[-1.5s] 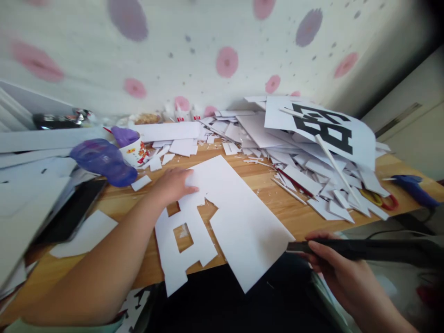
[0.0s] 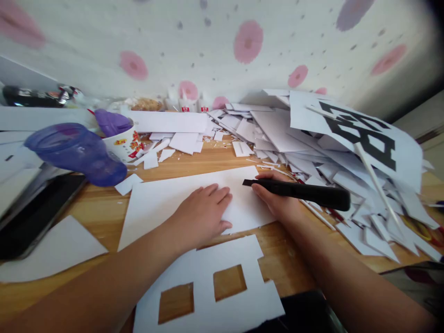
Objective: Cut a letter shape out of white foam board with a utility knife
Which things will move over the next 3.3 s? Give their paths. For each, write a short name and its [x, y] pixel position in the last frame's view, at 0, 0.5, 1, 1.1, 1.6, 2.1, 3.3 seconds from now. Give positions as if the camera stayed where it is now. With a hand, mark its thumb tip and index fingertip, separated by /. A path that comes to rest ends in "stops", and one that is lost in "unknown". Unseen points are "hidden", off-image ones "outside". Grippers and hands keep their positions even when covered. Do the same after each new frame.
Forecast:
white foam board with letter cutouts: [205, 213] [200, 221] stops
black utility knife: [298, 191] [297, 199] [295, 197] [294, 198] [295, 211] [298, 218] [326, 285]
left hand: [227, 223]/[232, 197] [234, 235]/[234, 199] [235, 233]/[232, 196] [235, 233]/[233, 196] [237, 230]/[232, 196] stops
right hand: [254, 184]/[256, 179] [246, 192]/[249, 185] [246, 192]/[247, 188] [245, 192]/[247, 189] [248, 200]/[250, 195] [248, 203]/[252, 200] [264, 238]/[266, 232]

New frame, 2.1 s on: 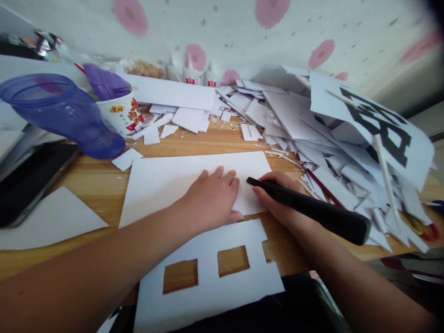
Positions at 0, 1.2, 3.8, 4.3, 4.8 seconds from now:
white foam board with letter cutouts: [205, 203] [205, 203] [182, 77] [170, 64] [155, 27]
black utility knife: [309, 206] [333, 270] [326, 164] [320, 171] [295, 184]
right hand: [256, 188]/[260, 185] [271, 223]/[273, 218] [307, 145]/[287, 142] [299, 154]/[279, 151] [265, 177]/[248, 167]

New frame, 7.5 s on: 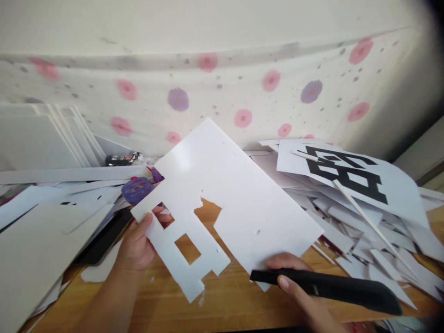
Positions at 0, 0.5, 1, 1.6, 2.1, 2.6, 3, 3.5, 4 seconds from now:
white foam board with letter cutouts: [216, 194] [208, 187] [203, 190] [209, 191] [205, 189] [206, 191] [209, 192] [210, 186] [211, 188]
black utility knife: [325, 286] [317, 279] [310, 274] [312, 270] [314, 274] [313, 273] [308, 261] [313, 265] [311, 266]
left hand: [154, 216]/[159, 212] [143, 193]/[151, 194] [139, 190]/[148, 191] [140, 199]/[159, 190] [140, 197]/[151, 185] [141, 199]/[151, 187] [136, 200]/[156, 190] [148, 205]/[150, 190] [145, 199]/[152, 194]

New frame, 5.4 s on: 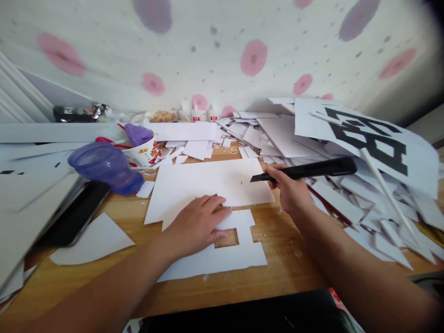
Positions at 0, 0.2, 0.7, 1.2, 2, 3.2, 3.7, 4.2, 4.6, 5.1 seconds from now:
white foam board with letter cutouts: [207, 194] [207, 199] [210, 204] [208, 207] [210, 207] [210, 208] [209, 208] [211, 209] stops
black utility knife: [304, 171] [299, 172] [281, 180] [279, 186] [294, 174] [281, 185] [280, 188] [277, 206] [274, 214] [290, 229]
left hand: [223, 231]/[230, 213] [228, 240]/[237, 223] [231, 238]/[237, 221] [232, 246]/[236, 222] [231, 240]/[234, 222] [231, 241]/[235, 224] [231, 242]/[236, 225] [233, 240]/[237, 224] [233, 237]/[238, 224] [233, 236]/[239, 224]
right hand: [268, 168]/[269, 171] [265, 170]/[266, 172] [241, 183]/[241, 180] [240, 188]/[238, 183] [258, 169]/[259, 169] [240, 184]/[242, 183] [239, 187]/[241, 185] [238, 196]/[242, 195] [239, 201]/[242, 199] [251, 213]/[252, 209]

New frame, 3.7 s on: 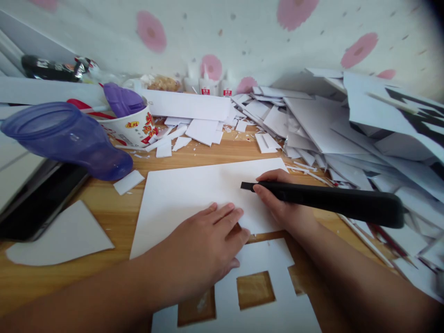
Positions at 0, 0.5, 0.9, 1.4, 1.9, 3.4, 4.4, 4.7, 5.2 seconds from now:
black utility knife: [323, 199] [313, 225] [308, 235] [335, 264] [382, 321] [320, 201] [326, 238] [328, 253] [336, 252]
left hand: [238, 260]/[246, 236] [241, 256]/[247, 234] [241, 252]/[249, 235] [241, 251]/[250, 235] [242, 251]/[249, 234] [240, 262]/[244, 232] [239, 247]/[246, 229] [239, 246]/[247, 227] [241, 250]/[248, 227]
right hand: [255, 187]/[258, 185] [253, 200]/[260, 200] [254, 207]/[259, 204] [270, 226]/[273, 221] [292, 254]/[294, 246] [258, 188]/[260, 186] [263, 210]/[266, 210] [266, 217]/[267, 216] [269, 216]/[271, 214]

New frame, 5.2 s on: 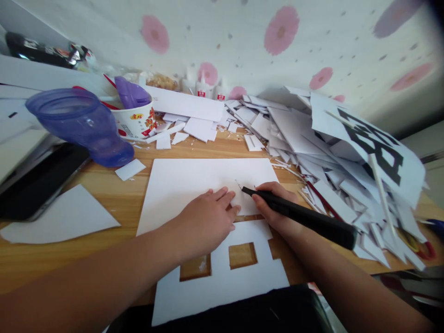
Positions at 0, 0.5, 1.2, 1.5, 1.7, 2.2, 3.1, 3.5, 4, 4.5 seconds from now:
white foam board with letter cutouts: [211, 197] [211, 197] [211, 197] [211, 198] [212, 198] [211, 194] [223, 198] [242, 191] [234, 193] [231, 194]
black utility knife: [300, 215] [300, 222] [300, 211] [309, 224] [332, 248] [346, 255] [374, 270] [406, 276] [358, 249] [332, 215]
left hand: [233, 225]/[238, 209] [233, 223]/[239, 208] [233, 226]/[239, 210] [234, 224]/[238, 208] [233, 224]/[238, 210] [229, 219]/[235, 206] [220, 209]/[243, 176] [239, 195]/[241, 183] [230, 221]/[233, 205] [228, 224]/[236, 212]
right hand: [256, 196]/[257, 194] [255, 200]/[257, 198] [253, 194]/[255, 193] [259, 203]/[261, 202] [271, 219]/[272, 215] unknown

